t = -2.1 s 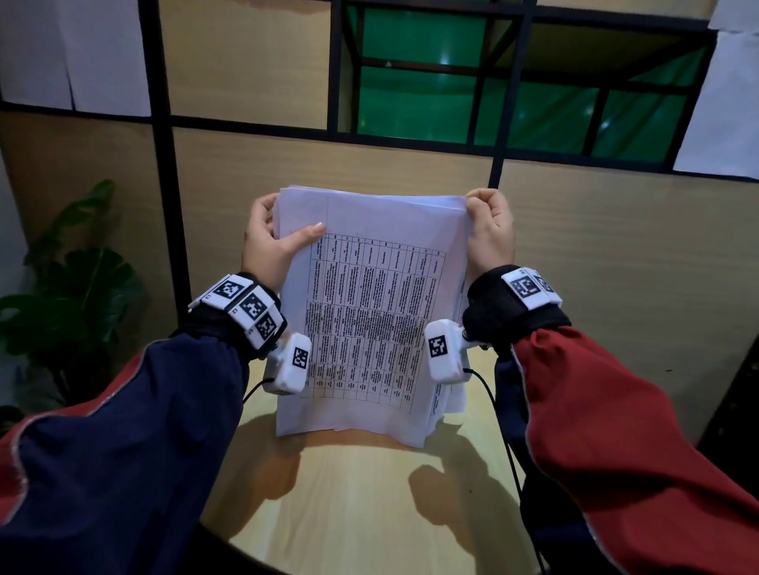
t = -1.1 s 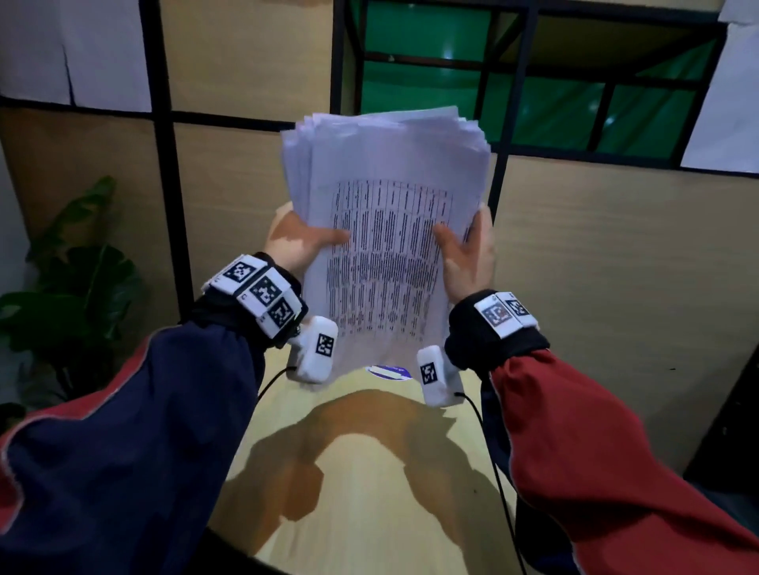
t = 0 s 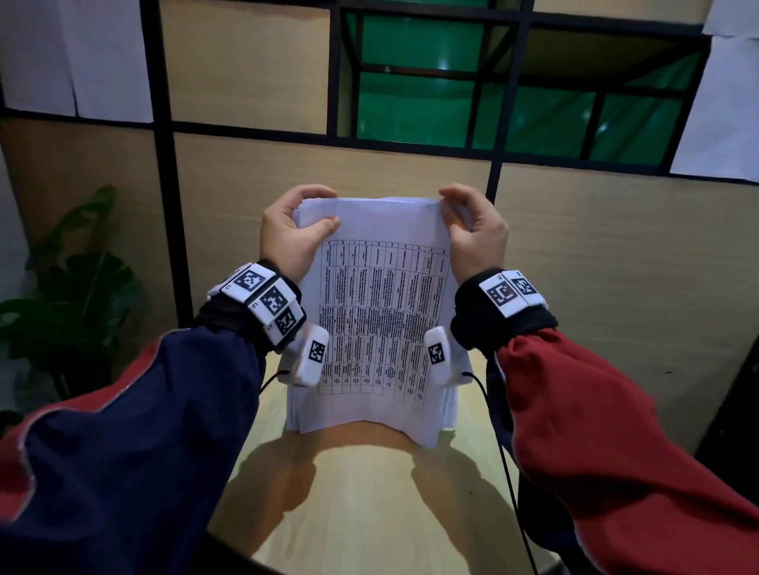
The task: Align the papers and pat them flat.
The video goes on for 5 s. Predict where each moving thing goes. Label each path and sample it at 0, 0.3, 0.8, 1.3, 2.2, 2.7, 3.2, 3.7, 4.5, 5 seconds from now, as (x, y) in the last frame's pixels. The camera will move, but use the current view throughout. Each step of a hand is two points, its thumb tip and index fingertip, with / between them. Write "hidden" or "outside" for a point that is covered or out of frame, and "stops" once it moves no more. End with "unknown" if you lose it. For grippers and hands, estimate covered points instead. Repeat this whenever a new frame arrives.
stack of printed white papers: (376, 318) (373, 317) (370, 323) (366, 323) (373, 297) (371, 310) (371, 312) (372, 308) (376, 301) (368, 338)
left hand: (340, 218)/(335, 199) (340, 225)/(319, 190) (341, 275)/(326, 258) (324, 277)/(314, 256) (338, 252)/(327, 239) (352, 231)/(309, 177) (348, 231)/(320, 204) (344, 265)/(325, 254) (303, 297)/(298, 280) (312, 327)/(305, 312)
right hand: (448, 212)/(444, 192) (449, 208)/(451, 194) (458, 207)/(462, 188) (441, 215)/(465, 190) (414, 254)/(428, 240) (425, 228)/(466, 174) (417, 245)/(438, 225) (414, 295)/(424, 282) (452, 289)/(485, 267) (430, 335)/(437, 325)

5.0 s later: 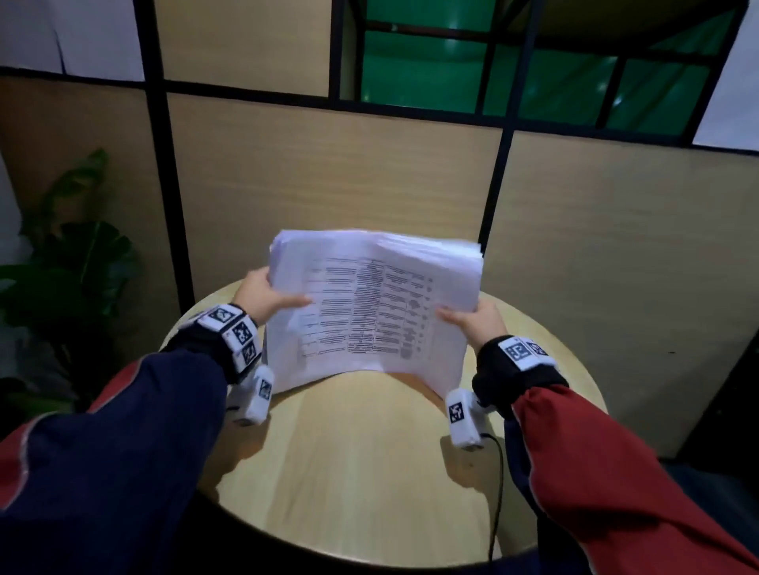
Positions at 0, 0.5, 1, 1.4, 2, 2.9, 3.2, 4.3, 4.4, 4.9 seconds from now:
stack of printed white papers: (370, 308) (367, 281) (389, 262) (381, 289) (380, 292) (381, 291) (383, 255) (377, 274) (377, 262) (363, 313)
left hand: (312, 295)/(304, 279) (340, 264)/(332, 187) (363, 246)/(338, 236) (363, 227)/(332, 192) (349, 188)/(322, 154) (358, 246)/(343, 222) (351, 207)/(330, 191) (299, 255)/(296, 241) (303, 245)/(296, 238) (288, 296)/(275, 272)
right hand: (434, 306)/(441, 296) (424, 239)/(428, 230) (440, 233)/(461, 215) (434, 209)/(464, 189) (457, 166)/(462, 165) (426, 252)/(438, 244) (428, 228)/(442, 219) (448, 277)/(456, 275) (450, 271)/(457, 261) (452, 294)/(451, 288)

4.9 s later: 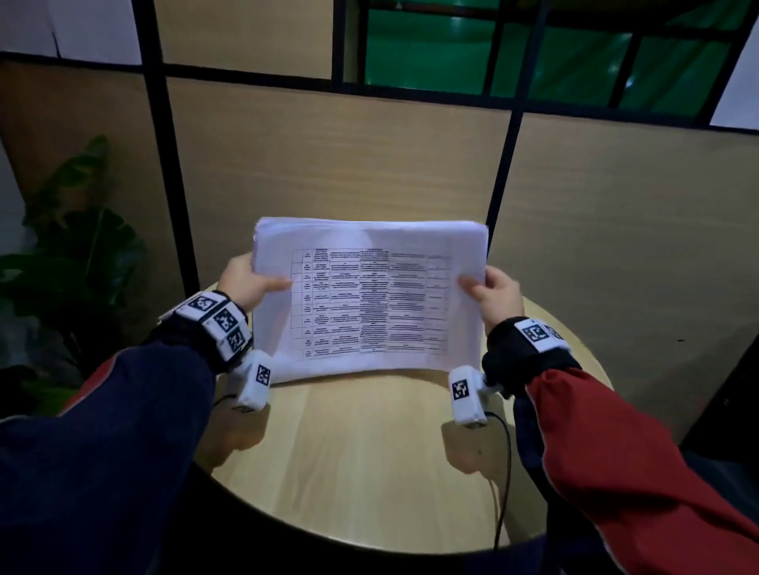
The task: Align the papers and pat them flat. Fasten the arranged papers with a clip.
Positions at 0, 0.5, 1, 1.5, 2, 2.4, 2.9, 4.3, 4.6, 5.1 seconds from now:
stack of printed white papers: (370, 301) (385, 265) (397, 210) (386, 273) (382, 276) (380, 278) (384, 269) (398, 273) (381, 274) (358, 274)
black binder clip: hidden hidden hidden hidden hidden hidden (554, 361) (523, 363) (468, 370) (461, 353)
left hand: (293, 284)/(280, 260) (352, 234)/(338, 240) (350, 215)/(342, 204) (349, 159)/(335, 155) (339, 140)/(333, 121) (340, 147)/(320, 125) (354, 259)/(335, 250) (366, 291)/(358, 286) (352, 289)/(346, 283) (323, 293)/(317, 281)
right hand: (460, 282)/(459, 275) (462, 178)/(486, 139) (438, 207)/(452, 190) (449, 176)/(491, 134) (474, 141)/(476, 151) (459, 150)/(474, 146) (416, 258)/(434, 252) (516, 361)/(519, 364) (472, 358)/(456, 357) (458, 350)/(467, 347)

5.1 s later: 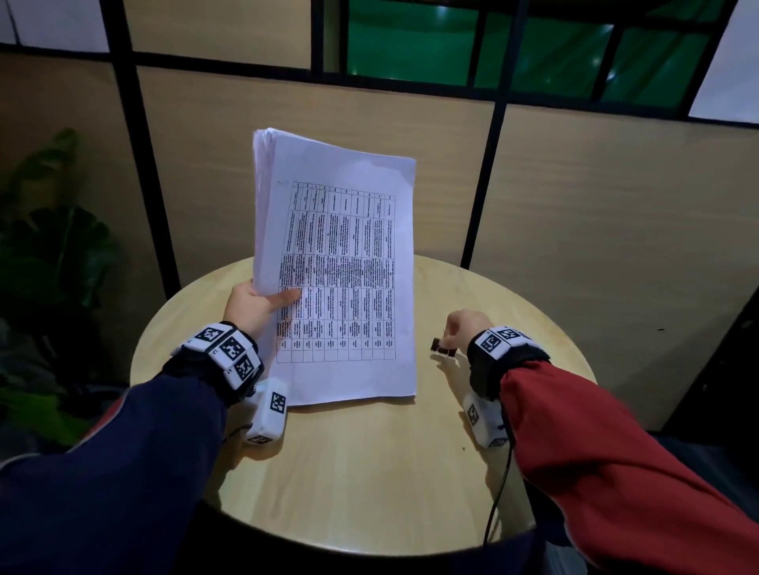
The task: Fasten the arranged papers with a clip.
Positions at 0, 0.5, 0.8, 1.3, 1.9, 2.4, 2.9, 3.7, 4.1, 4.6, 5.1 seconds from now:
stack of printed white papers: (338, 270) (342, 270) (360, 285) (359, 287) (363, 279) (356, 268) (374, 259) (377, 252) (377, 260) (370, 241) (372, 232)
black binder clip: (444, 349) (441, 157) (399, 129) (382, 130) (391, 110) (379, 103) (394, 86) (379, 51) (375, 63) (372, 73) (372, 128)
left hand: (302, 290)/(296, 278) (312, 284)/(303, 278) (326, 300)/(320, 281) (326, 300)/(319, 285) (323, 299)/(318, 273) (305, 279)/(282, 295) (324, 274)/(300, 287) (339, 264)/(326, 267) (338, 268)/(318, 274) (332, 255)/(320, 253) (342, 241)/(336, 231)
right hand: (443, 345)/(451, 342) (438, 157)/(467, 125) (401, 140)/(413, 104) (397, 150)/(405, 109) (388, 141)/(417, 123) (389, 136)/(411, 111) (398, 107)/(411, 88) (362, 113)/(395, 61) (367, 84)/(375, 98) (409, 146)/(462, 85) (413, 238)/(414, 234)

